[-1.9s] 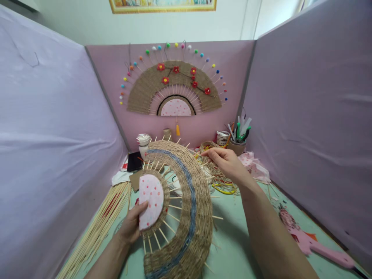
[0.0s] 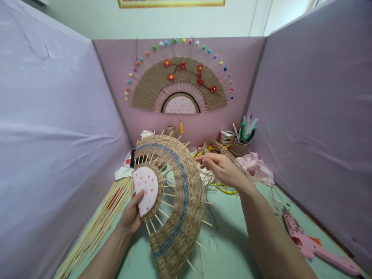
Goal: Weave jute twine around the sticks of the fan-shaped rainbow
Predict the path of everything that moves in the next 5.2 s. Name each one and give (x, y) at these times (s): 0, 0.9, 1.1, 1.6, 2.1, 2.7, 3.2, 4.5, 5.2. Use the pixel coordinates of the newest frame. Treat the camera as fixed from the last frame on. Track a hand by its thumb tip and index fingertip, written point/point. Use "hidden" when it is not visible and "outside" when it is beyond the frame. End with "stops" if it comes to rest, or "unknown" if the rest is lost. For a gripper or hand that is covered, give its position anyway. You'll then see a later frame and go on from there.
woven jute rainbow fan with blue stripe: (175, 191) (171, 181) (170, 179) (167, 182) (165, 173) (161, 171) (160, 170) (167, 172) (165, 172)
working strand of jute twine: (197, 160) (200, 163) (199, 168) (192, 172) (194, 172) (191, 178) (188, 182) (193, 201) (191, 205)
left hand: (147, 193)/(152, 182) (144, 190)/(145, 180) (142, 189)/(144, 179) (139, 188)/(146, 179) (138, 187)/(142, 177) (135, 186)/(141, 177) (132, 186)/(138, 175) (141, 187)/(145, 179) (141, 187)/(145, 180)
right hand: (201, 159)/(195, 164) (202, 162)/(204, 172) (201, 165)/(202, 175) (194, 174)/(189, 176) (196, 173)/(193, 178) (195, 178)/(191, 183) (190, 182)/(193, 189) (196, 204)/(193, 203) (195, 217)/(190, 206)

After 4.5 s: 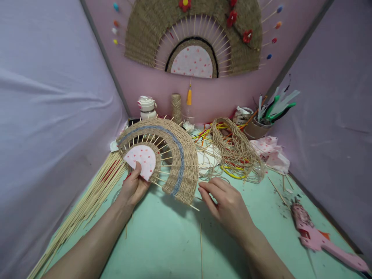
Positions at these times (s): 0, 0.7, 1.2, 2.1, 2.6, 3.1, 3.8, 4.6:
working strand of jute twine: (199, 186) (196, 190) (196, 197) (196, 204) (190, 210) (199, 203) (200, 203) (197, 210)
left hand: (138, 162)/(142, 154) (137, 162)/(142, 154) (138, 162)/(142, 153) (143, 161)/(144, 153) (138, 161)/(146, 154) (140, 161)/(147, 153) (142, 162)/(151, 155) (138, 162)/(148, 154)
right hand: (202, 190)/(198, 188) (201, 205)/(194, 191) (200, 215)/(194, 201) (200, 210)/(196, 206) (196, 218)/(191, 219) (203, 205)/(206, 211) (200, 203)/(200, 210) (191, 216)/(187, 226)

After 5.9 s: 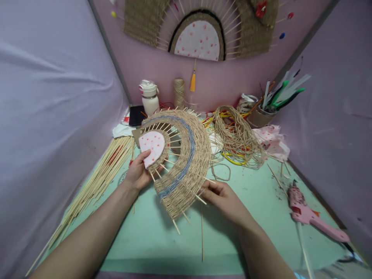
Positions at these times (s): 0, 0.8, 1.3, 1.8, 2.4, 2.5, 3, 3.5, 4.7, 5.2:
woven jute rainbow fan with blue stripe: (180, 150) (177, 148) (176, 148) (178, 149) (179, 151) (179, 150) (179, 154) (177, 155) (176, 165) (173, 168)
left hand: (151, 152)/(161, 148) (151, 151)/(157, 145) (151, 151)/(156, 144) (152, 152)/(158, 145) (151, 152)/(158, 146) (150, 152)/(158, 146) (150, 152)/(158, 147) (146, 150)/(157, 146) (143, 151)/(156, 145) (141, 149)/(156, 146)
right hand: (199, 190)/(199, 197) (208, 179)/(203, 184) (206, 181)/(204, 184) (206, 181)/(204, 182) (207, 181)/(205, 183) (206, 181)/(205, 184) (204, 183)/(204, 189) (206, 180)/(205, 184) (207, 183)/(207, 186) (209, 183)/(207, 183)

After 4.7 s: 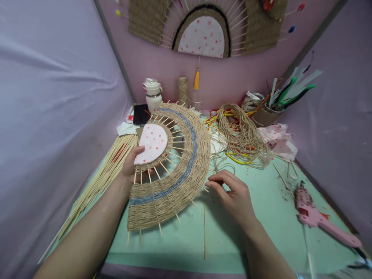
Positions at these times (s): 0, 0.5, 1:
working strand of jute twine: (208, 181) (210, 177) (216, 171)
right hand: (210, 181)/(210, 183) (212, 180)/(210, 180) (218, 176)/(217, 176)

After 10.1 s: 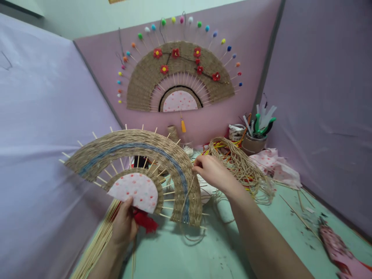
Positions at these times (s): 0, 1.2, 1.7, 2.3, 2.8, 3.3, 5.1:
woven jute rainbow fan with blue stripe: (138, 157) (136, 106) (143, 111) (150, 116) (149, 117) (145, 116) hidden
working strand of jute twine: (193, 172) (202, 145) (207, 142) (208, 143) (212, 143) (212, 149) (209, 155)
left hand: (134, 196)/(136, 191) (137, 147)/(135, 145) (138, 146)/(139, 141) (139, 146)/(142, 140) (137, 146)/(141, 140) (137, 147)/(140, 142) unknown
right hand: (195, 168)/(196, 171) (204, 149)/(200, 148) (217, 149)/(204, 140) (219, 150)/(206, 143) (217, 148)/(209, 143) (216, 153)/(208, 152) (215, 160)/(207, 160)

